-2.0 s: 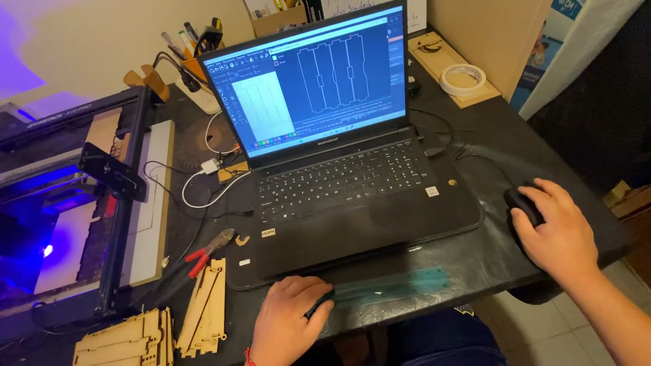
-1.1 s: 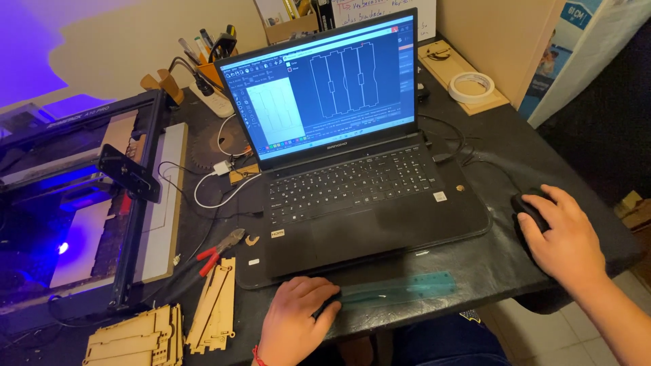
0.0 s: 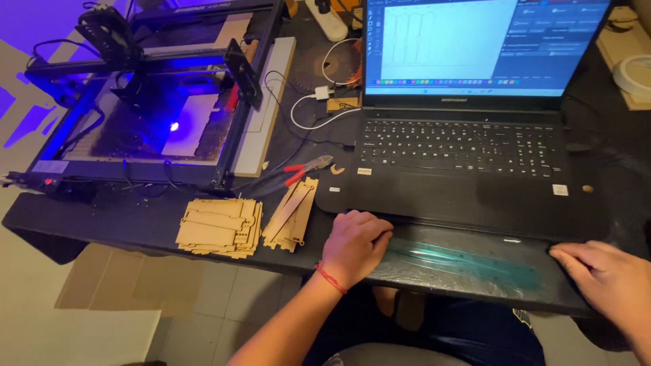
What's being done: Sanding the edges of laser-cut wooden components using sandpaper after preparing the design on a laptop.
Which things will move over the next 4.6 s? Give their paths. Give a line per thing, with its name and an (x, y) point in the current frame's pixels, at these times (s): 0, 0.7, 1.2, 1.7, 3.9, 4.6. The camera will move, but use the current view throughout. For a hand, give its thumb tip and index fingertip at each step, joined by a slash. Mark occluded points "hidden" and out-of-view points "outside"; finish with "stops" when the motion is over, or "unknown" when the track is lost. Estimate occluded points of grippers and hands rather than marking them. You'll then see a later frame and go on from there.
notched wooden strip with loop: (288, 208) (288, 208) (288, 208) (288, 208) (397, 240) (558, 205)
left hand: (387, 233)/(391, 234) (384, 233)/(392, 229) (389, 241)/(393, 227) (387, 244)/(392, 242) (386, 245)/(383, 247) (419, 235)/(420, 218)

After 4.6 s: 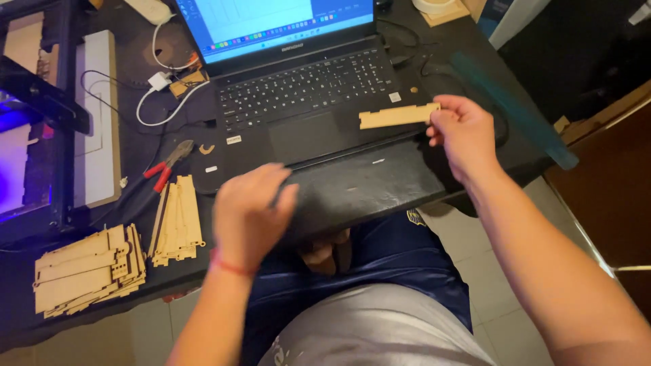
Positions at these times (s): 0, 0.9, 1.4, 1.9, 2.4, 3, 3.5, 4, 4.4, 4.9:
notched wooden strip with loop: (401, 116) (385, 118) (385, 118) (385, 118) (382, 121) (376, 123) (376, 123) (376, 123) (378, 121) (386, 119)
notched wooden strip with loop: hidden hidden (141, 209) (243, 192) (242, 198) (299, 185) (314, 170) (292, 160) (239, 154) (244, 155)
left hand: (296, 186)/(290, 170) (197, 226)/(172, 216) (149, 235)/(144, 220) (231, 211)/(227, 194) (230, 217)/(227, 201) (270, 192)/(279, 165) (261, 183)/(258, 159) (240, 176)/(240, 167) (203, 166)/(211, 168) (207, 161)/(209, 153)

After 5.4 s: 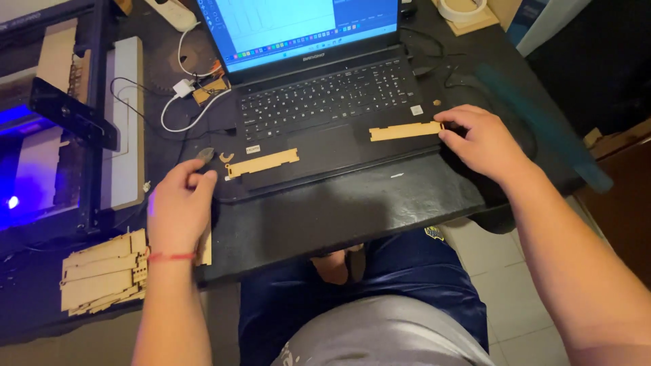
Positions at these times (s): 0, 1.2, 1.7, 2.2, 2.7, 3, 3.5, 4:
black laptop: (318, 69) (318, 69) (318, 69) (318, 69) (318, 69) (314, 70) (333, 77) (335, 97)

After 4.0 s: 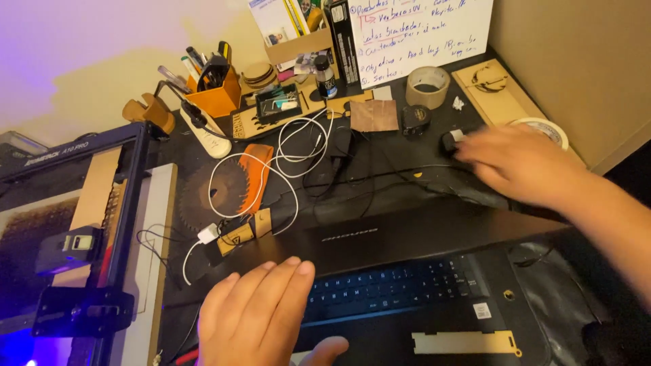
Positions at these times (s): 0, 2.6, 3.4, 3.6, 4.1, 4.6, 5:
black laptop: (381, 266) (355, 233) stops
notched wooden strip with loop: (465, 343) (465, 343) (454, 359) outside outside outside outside
brown sandpaper piece: (373, 115) outside outside outside outside hidden hidden
left hand: (349, 339)/(307, 267) (456, 322)/(456, 312) outside/(438, 355) outside outside outside outside
right hand: (477, 166)/(457, 158) outside outside outside outside outside outside

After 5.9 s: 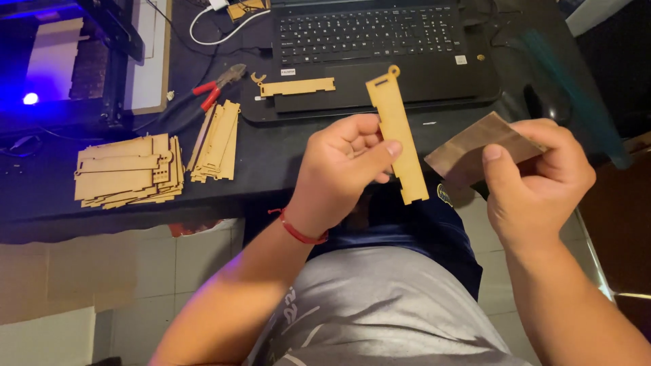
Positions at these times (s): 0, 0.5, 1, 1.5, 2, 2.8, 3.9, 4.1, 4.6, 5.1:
notched wooden strip with loop: (397, 137) (394, 142) (397, 165) (435, 120) (447, 110) (457, 76) (446, 80) (446, 80) (446, 80) hidden
notched wooden strip with loop: (296, 87) (296, 87) (296, 87) (296, 87) (296, 87) (296, 87) (298, 84) (297, 84) (266, 83) (174, 279)
brown sandpaper piece: (480, 150) (481, 175) (496, 180) (514, 173) (531, 173) (555, 190) (505, 188) (504, 191) (476, 187) (238, 212)
left hand: (395, 148)/(400, 136) (397, 161)/(391, 137) (396, 173)/(386, 167) (382, 168)/(436, 148) (391, 163)/(452, 127) (440, 63)/(449, 77) (275, 91)/(280, 76) (272, 92)/(280, 77) (243, 97)/(232, 98) (112, 243)/(123, 224)
right hand: (495, 142)/(512, 133) (488, 165)/(497, 160) (501, 171)/(514, 174) (519, 168)/(534, 169) (538, 168)/(556, 166) (563, 189)/(573, 186) (514, 189)/(512, 185) (513, 192)/(504, 186) (488, 189)/(482, 189) (242, 199)/(237, 201)

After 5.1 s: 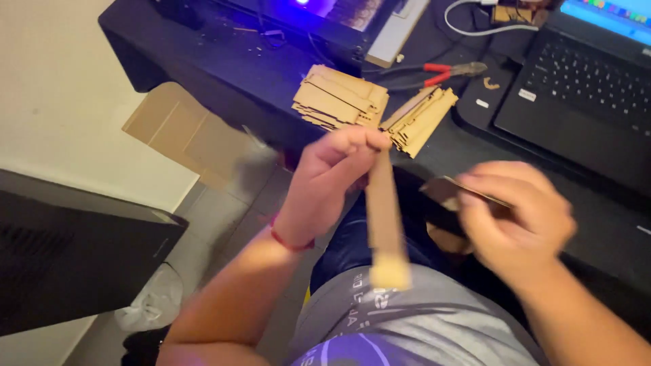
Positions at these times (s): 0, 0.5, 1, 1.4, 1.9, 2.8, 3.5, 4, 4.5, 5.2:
notched wooden strip with loop: (386, 213) (352, 147) (309, 141) (305, 141) (297, 138) (285, 134) (290, 136) (304, 167) (296, 175) (449, 184)
brown sandpaper piece: (460, 195) (360, 184) (320, 143) (318, 126) (310, 144) (310, 146) (315, 148) (298, 78) (453, 113) hidden
left hand: (377, 159)/(386, 148) (324, 173)/(324, 172) (306, 160)/(299, 168) (306, 156)/(294, 170) (296, 156)/(284, 171) (285, 153)/(273, 166) (288, 154)/(283, 163) (302, 181)/(283, 192) (288, 179)/(301, 188) (432, 177)/(427, 208)
right hand: (471, 186)/(469, 185) (362, 164)/(362, 168) (316, 124)/(304, 113) (319, 117)/(312, 117) (314, 136)/(313, 145) (317, 135)/(323, 155) (322, 135)/(312, 136) (316, 68)/(318, 73) (470, 179)/(420, 130) (431, 290)/(441, 282)

